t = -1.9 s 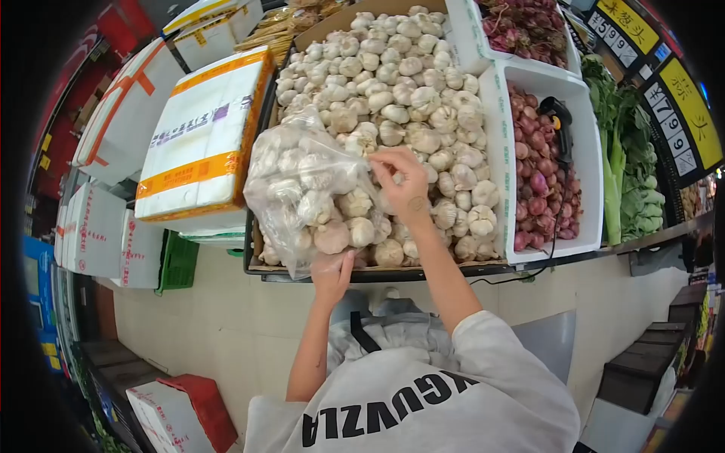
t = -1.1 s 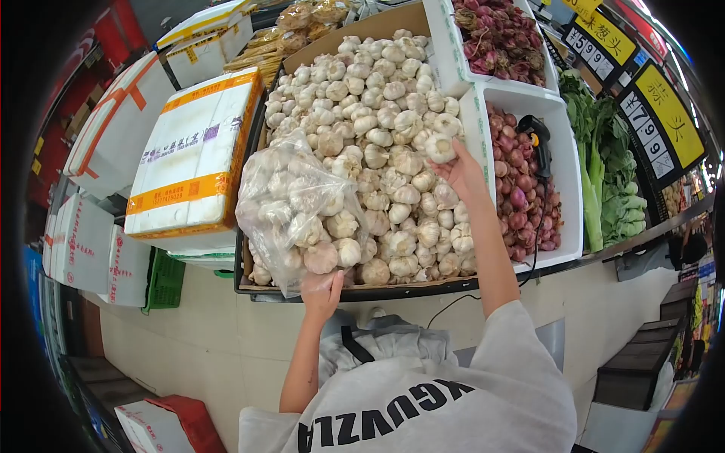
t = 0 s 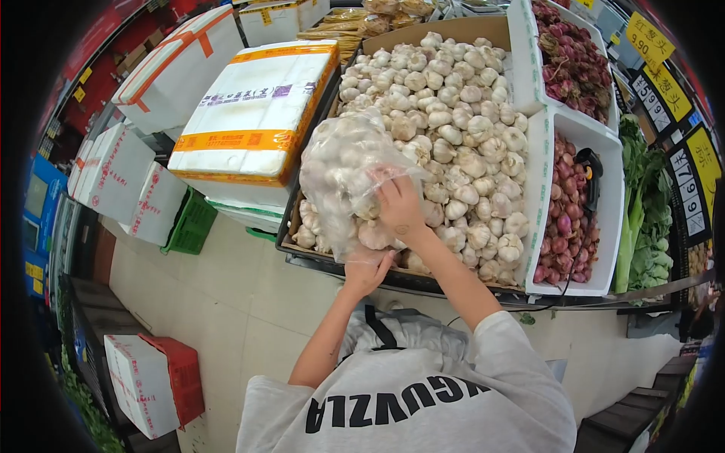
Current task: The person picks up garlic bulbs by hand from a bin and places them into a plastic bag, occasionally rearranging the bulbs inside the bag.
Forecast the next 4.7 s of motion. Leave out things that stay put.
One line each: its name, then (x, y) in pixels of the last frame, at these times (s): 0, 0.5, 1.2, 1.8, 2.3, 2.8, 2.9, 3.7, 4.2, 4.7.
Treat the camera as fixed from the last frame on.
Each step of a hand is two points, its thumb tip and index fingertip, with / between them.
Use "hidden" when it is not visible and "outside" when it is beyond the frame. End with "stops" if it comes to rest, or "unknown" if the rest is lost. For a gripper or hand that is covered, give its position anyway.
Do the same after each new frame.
large white garlic bulb: hidden hidden hidden (422, 157) (426, 149) (446, 165) (443, 170) (433, 197) (363, 214) (359, 222)
left hand: (392, 254)/(390, 261) (393, 253)/(391, 259) (392, 255)/(389, 259) (394, 254)/(387, 261) (393, 255)/(388, 261) (394, 256)/(387, 260) (394, 255)/(387, 259) (394, 253)/(389, 260) (390, 259)/(384, 252) (389, 262)/(383, 245)
right hand: (376, 192)/(369, 173) (361, 209)/(363, 181) (344, 185)/(337, 167) (421, 163)/(420, 139) (417, 161)/(433, 131) (470, 157)/(449, 147) (475, 156)/(438, 150) (461, 180)/(422, 173) (352, 222)/(340, 197) (355, 242)/(338, 223)

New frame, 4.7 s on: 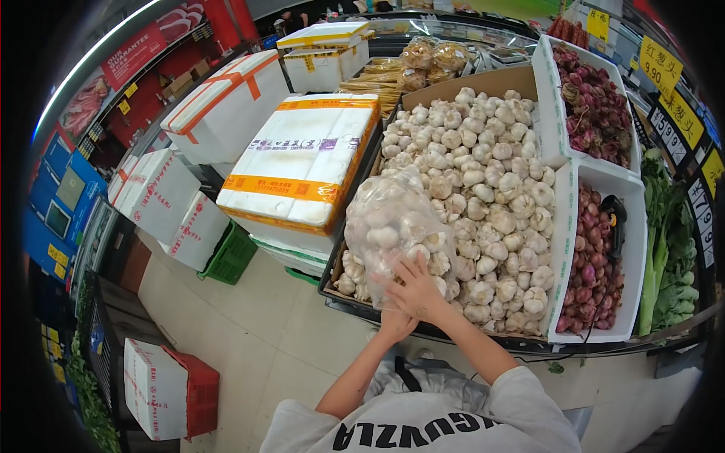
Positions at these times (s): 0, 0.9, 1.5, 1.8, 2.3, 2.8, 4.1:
white garlic bulb: hidden hidden hidden hidden hidden (493, 208) (466, 163)
left hand: (421, 312)/(417, 296) (421, 308)/(417, 297) (425, 306)/(424, 307) (425, 306)/(421, 310) (427, 309)/(427, 305) (429, 315)/(432, 305) (424, 306)/(422, 302)
right hand: (391, 292)/(377, 275) (392, 288)/(389, 271) (421, 284)/(417, 272) (476, 235)/(475, 228) (512, 224)/(512, 217) (490, 206)/(493, 198) (474, 157)/(468, 156)

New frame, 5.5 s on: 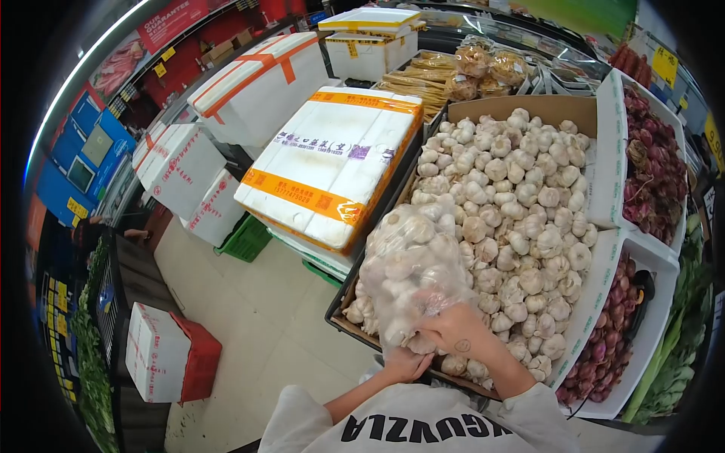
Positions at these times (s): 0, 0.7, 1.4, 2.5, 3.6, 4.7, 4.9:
white garlic bulb: hidden (555, 264) (551, 240) hidden hidden hidden hidden
large cream garlic bulb: hidden hidden hidden (442, 322) (431, 284) (422, 266) (424, 268)
right hand: (425, 330)/(417, 327) (552, 272)/(557, 254) (540, 248)/(557, 226) (439, 333)/(426, 305) (423, 302)/(446, 257) (507, 311)/(507, 298) (561, 269)/(570, 248)

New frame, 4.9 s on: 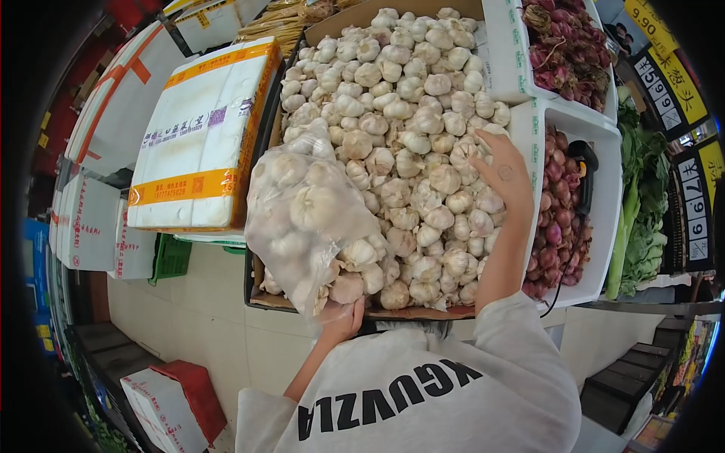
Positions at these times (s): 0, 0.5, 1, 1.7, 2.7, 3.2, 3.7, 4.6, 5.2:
large cream garlic bulb: (315, 208) (311, 207) (313, 208) (313, 208) (334, 203) (334, 210) (330, 207) (331, 216) (334, 216)
white garlic bulb: (467, 153) (467, 152) (487, 138) (479, 163) hidden hidden hidden hidden hidden
left hand: (362, 300)/(359, 298) (363, 300)/(361, 300) (362, 300)/(360, 296) (362, 299)/(359, 301) (367, 305)/(369, 290) (369, 305)/(375, 292) (367, 304)/(369, 294) (364, 303)/(366, 302) (362, 299)/(362, 302)
right hand: (475, 158)/(478, 131) (452, 165)/(468, 140) (487, 151)/(480, 110) (488, 177)/(463, 105) (367, 287)/(355, 254) (378, 275)/(381, 242) (443, 246)/(455, 222) (410, 289)/(413, 260) (394, 271)/(400, 255)

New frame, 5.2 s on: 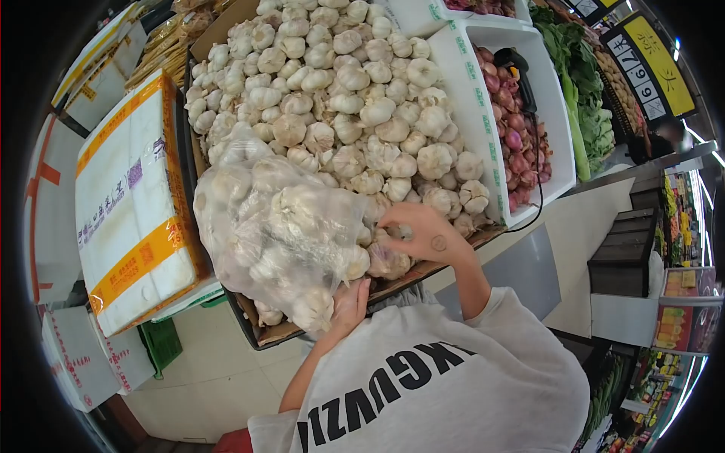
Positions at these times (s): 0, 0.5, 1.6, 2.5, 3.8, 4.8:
large cream garlic bulb: (297, 213) (298, 213) (296, 211) (293, 214) (293, 221) (352, 211)
right hand: (388, 238)/(386, 218) (379, 293)/(376, 255) (354, 271)/(349, 244) (366, 255)/(364, 253) (382, 192)/(378, 194) (388, 212)/(388, 174)

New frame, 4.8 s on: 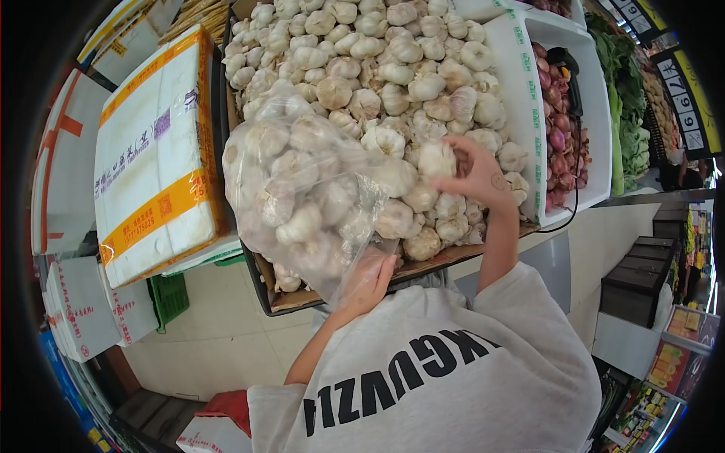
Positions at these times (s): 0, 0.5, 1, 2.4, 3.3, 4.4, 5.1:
clear plastic bag of garlic: (304, 193) (304, 192) (306, 191) (308, 194) (315, 191) (311, 196) (318, 195)
white garlic bulb: (437, 161) (426, 193) (416, 113) hidden hidden hidden hidden
right hand: (431, 189)/(434, 151) (427, 212)/(430, 181) (426, 126)/(431, 103) (408, 206)/(409, 191) (424, 91)/(432, 72) (360, 241)/(367, 213) (438, 120)/(447, 99)

